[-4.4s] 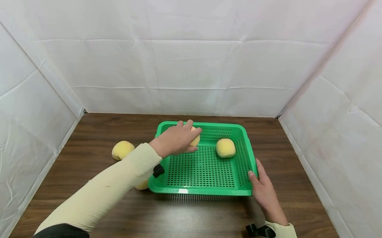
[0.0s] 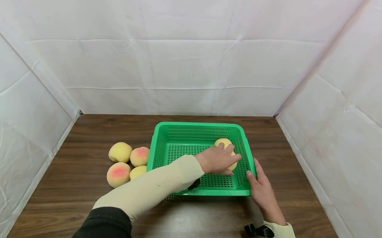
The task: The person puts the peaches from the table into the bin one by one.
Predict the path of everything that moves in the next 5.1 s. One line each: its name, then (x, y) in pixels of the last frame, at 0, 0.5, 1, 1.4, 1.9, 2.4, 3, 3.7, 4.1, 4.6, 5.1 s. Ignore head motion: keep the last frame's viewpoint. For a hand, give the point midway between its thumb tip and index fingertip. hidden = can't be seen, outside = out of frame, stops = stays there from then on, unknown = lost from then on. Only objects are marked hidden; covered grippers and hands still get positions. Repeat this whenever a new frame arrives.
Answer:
yellow peach with pink blush: (229, 162) (230, 165) (230, 168) (228, 172) (228, 174) stops
left hand: (235, 166) (235, 169) (234, 173) (232, 178) (232, 180) (233, 180) (234, 180) (236, 176) (239, 173) (239, 172) (239, 169)

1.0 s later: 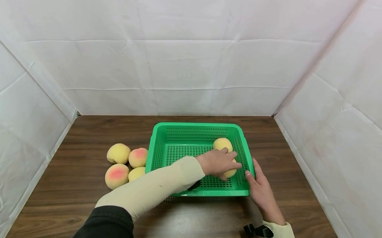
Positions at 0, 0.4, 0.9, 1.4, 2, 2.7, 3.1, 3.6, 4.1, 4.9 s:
yellow peach with pink blush: (229, 168) (227, 172) (227, 174) stops
left hand: (233, 173) (231, 178) (231, 180) (232, 180) (233, 180) (235, 176) (237, 173) (238, 172) (237, 169) (211, 150)

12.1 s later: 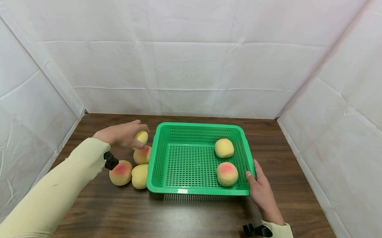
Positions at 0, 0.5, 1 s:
yellow peach: (139, 139) (151, 137) (162, 136)
left hand: (150, 141) (159, 139) (169, 139)

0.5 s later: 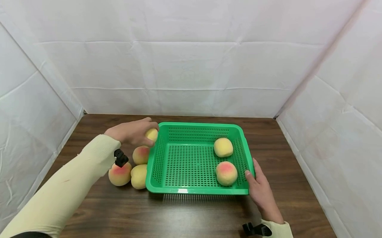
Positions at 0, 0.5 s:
yellow peach: (149, 137) (161, 136)
left hand: (158, 139) (168, 138)

